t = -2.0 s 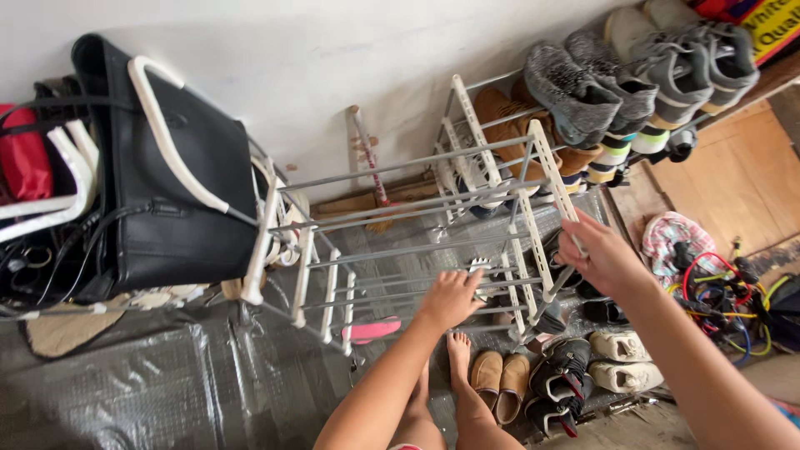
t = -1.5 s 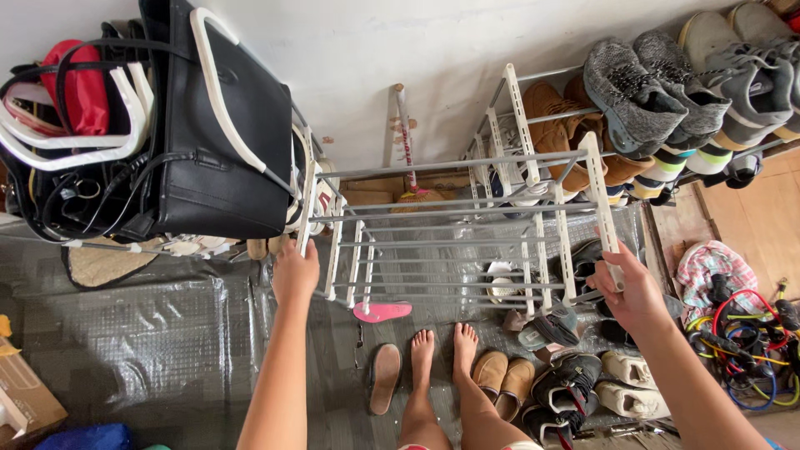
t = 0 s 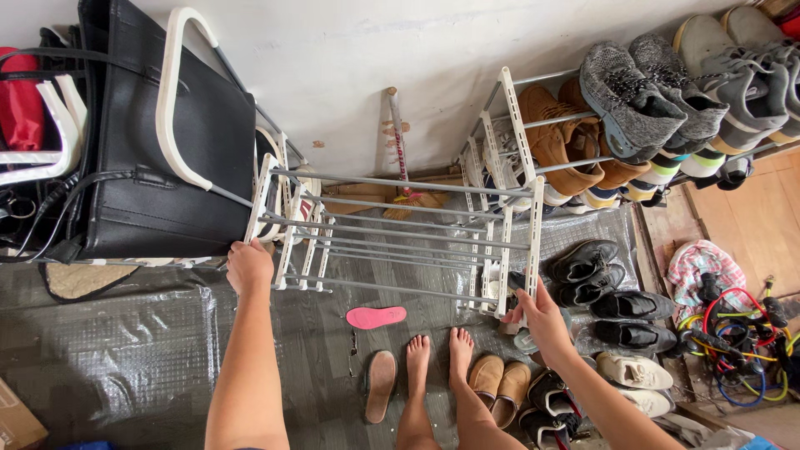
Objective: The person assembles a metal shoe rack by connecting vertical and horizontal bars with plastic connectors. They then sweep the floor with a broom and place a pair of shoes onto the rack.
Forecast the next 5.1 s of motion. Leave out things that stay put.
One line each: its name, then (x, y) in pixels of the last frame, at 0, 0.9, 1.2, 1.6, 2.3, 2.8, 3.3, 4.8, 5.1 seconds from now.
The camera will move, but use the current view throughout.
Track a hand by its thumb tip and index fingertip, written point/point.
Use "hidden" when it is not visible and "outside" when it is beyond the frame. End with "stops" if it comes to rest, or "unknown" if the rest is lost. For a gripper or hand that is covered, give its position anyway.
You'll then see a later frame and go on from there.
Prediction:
empty metal shoe rack with white connectors: (398, 235) (390, 224) (397, 207) (398, 196) (399, 190) (389, 157) (392, 142) (390, 125) (393, 116)
straw broom with pink-lettered handle: (401, 160) (401, 160) (401, 160) (401, 160) (401, 160) (401, 160) (401, 160) (388, 116) (391, 123)
left hand: (256, 239)/(243, 250) (251, 236)/(242, 247) (255, 226)/(249, 240) (256, 213)/(251, 227) (255, 200)/(253, 214) (263, 193)/(254, 209) (264, 167)/(253, 182) (273, 169)/(259, 169) (270, 172)/(256, 169)
right hand: (520, 291)/(521, 272) (522, 256)/(518, 240) (528, 224)/(520, 215) (532, 203)/(524, 195) (534, 212)/(525, 210) (518, 161)/(513, 154) (519, 140)/(526, 130) (389, 62)/(385, 65) (382, 73)/(385, 78)

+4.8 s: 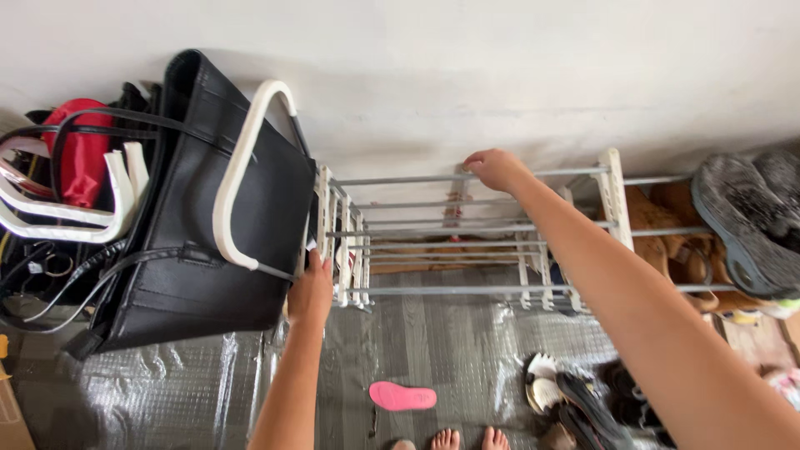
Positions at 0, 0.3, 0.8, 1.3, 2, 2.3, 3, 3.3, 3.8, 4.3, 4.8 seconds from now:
empty metal shoe rack with white connectors: (465, 238) (472, 231) (471, 227) (471, 238) (452, 260) (448, 284) (484, 290) (493, 269) (503, 262) (486, 286) (453, 261)
straw broom with pink-lettered handle: (456, 210) (454, 211) (455, 205) (440, 178) (682, 103) (771, 196) (707, 402) (662, 369) (639, 356) (616, 349) (616, 349)
left hand: (330, 265)/(315, 260) (326, 270)/(312, 262) (329, 264)/(313, 255) (333, 260)/(316, 250) (335, 260)/(308, 238) (343, 258)/(342, 251) (567, 357)/(567, 345) (589, 350)/(589, 339) (610, 352)/(611, 340) (487, 360)/(486, 343) (265, 260)/(255, 234)
right hand: (476, 172)/(470, 172) (460, 172)/(461, 176) (460, 183)/(458, 184) (475, 129)/(481, 119) outside outside outside (736, 373)/(737, 363) (724, 374)/(730, 355) (612, 366)/(609, 353) (323, 304)/(323, 279)

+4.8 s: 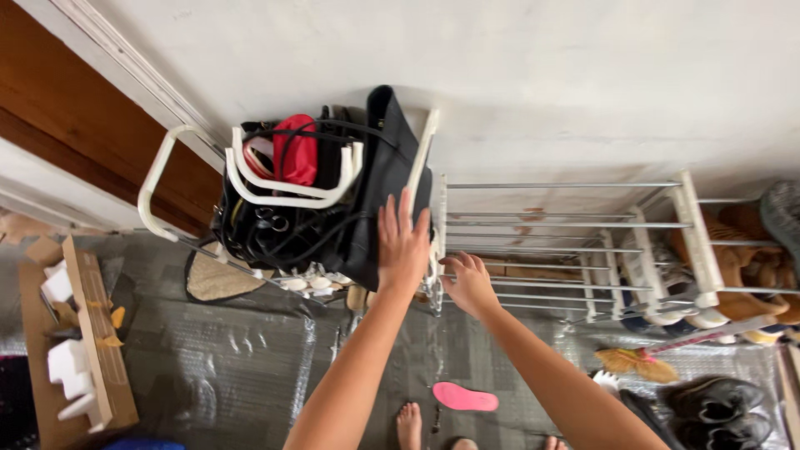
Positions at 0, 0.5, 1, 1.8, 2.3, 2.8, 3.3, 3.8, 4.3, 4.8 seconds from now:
left hand: (421, 230)/(420, 209) (408, 217)/(413, 196) (426, 220)/(431, 199) (487, 258)/(482, 226) (461, 218)/(450, 220) (460, 217)/(449, 222) (457, 216)/(451, 221) (454, 212)/(447, 218) (449, 219)/(441, 227) (707, 196)/(674, 201)
right hand: (443, 279)/(441, 258) (481, 279)/(482, 251) (451, 268)/(461, 251) (549, 270)/(551, 265) (711, 257)/(724, 239) (727, 261)/(738, 260) (726, 247)/(719, 247) (731, 249)/(726, 248) (731, 249)/(727, 249) (722, 252)/(714, 256)

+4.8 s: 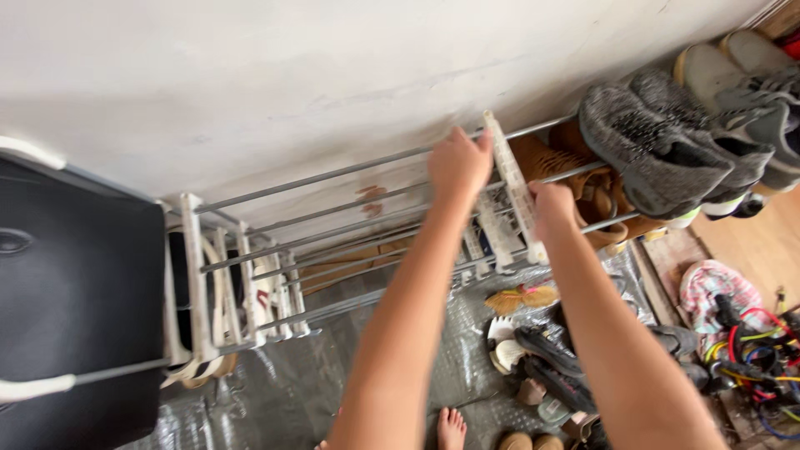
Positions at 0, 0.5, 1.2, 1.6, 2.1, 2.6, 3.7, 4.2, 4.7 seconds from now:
empty metal shoe rack with white connectors: (356, 244) (356, 236) (356, 238) (342, 240) (359, 239) (359, 239) (393, 251) stops
left hand: (487, 132)/(462, 145) (505, 142)/(483, 122) (503, 134)/(478, 113) (495, 138)/(470, 115) (482, 256)/(486, 242) (468, 316)/(465, 309) (490, 277)/(485, 267) stops
right hand: (531, 181)/(527, 186) (534, 172)/(530, 173) (554, 179)/(546, 179) (562, 208)/(577, 192) (581, 235)/(576, 221) (494, 286)/(495, 279) (498, 270)/(502, 260) (494, 264)/(501, 265) (492, 267)/(499, 266)

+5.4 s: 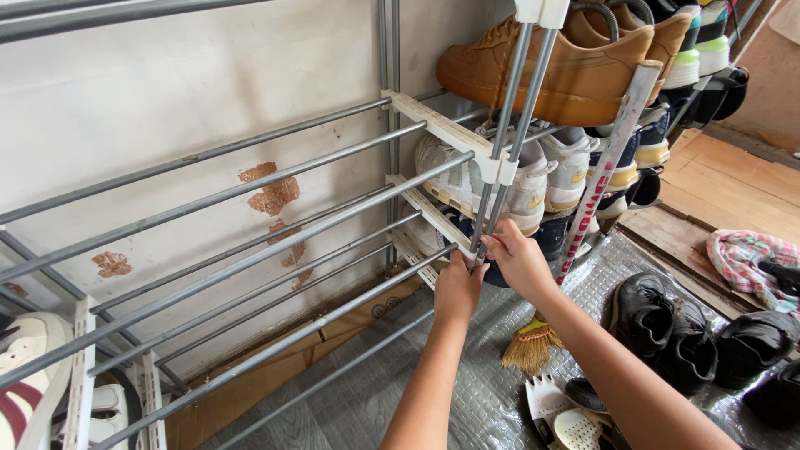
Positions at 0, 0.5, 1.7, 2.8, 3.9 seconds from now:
empty metal shoe rack with white connectors: (275, 212) (277, 213) (278, 213) (195, 273) (233, 270)
left hand: (486, 266)/(467, 261) (485, 266)/(467, 255) (487, 266)/(467, 258) outside outside
right hand: (485, 240)/(490, 234) (484, 239)/(488, 236) (484, 248)/(486, 238) (476, 129)/(507, 87) (502, 140)/(501, 131)

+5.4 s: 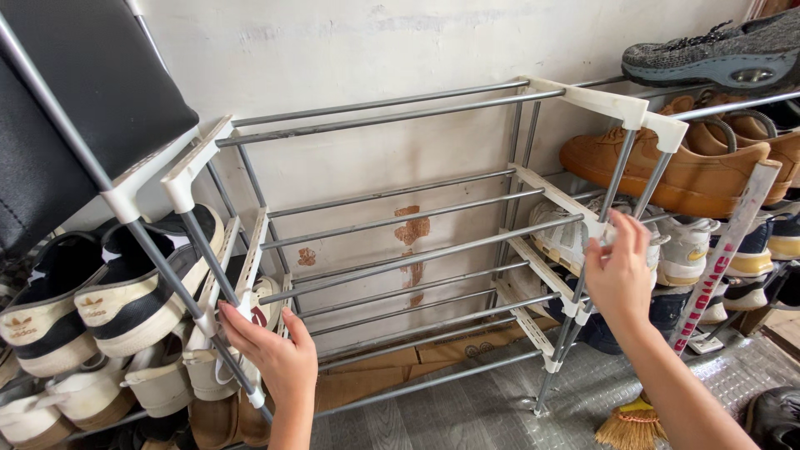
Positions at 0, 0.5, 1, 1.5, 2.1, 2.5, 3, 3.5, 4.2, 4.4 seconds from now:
empty metal shoe rack with white connectors: (406, 250) (406, 247) (414, 228) (406, 231) (404, 260) (404, 260) (400, 272) stops
left hand: (287, 311)/(222, 305) (652, 177)/(609, 137) (694, 119)/(675, 97) (683, 133)/(658, 82) (532, 285)/(533, 264) (411, 407)/(404, 386) (377, 433)/(365, 401) (383, 368)/(379, 366) (298, 308)/(308, 321) (208, 326)/(197, 315)
right hand: (592, 242)/(613, 213) (672, 186)/(651, 210) (653, 179)/(629, 192) (655, 181)/(644, 207) (576, 335)/(568, 339) (527, 387)/(521, 353) (517, 397)/(512, 363) (484, 337)/(474, 340) (391, 322)/(390, 312) (294, 320)/(288, 298)

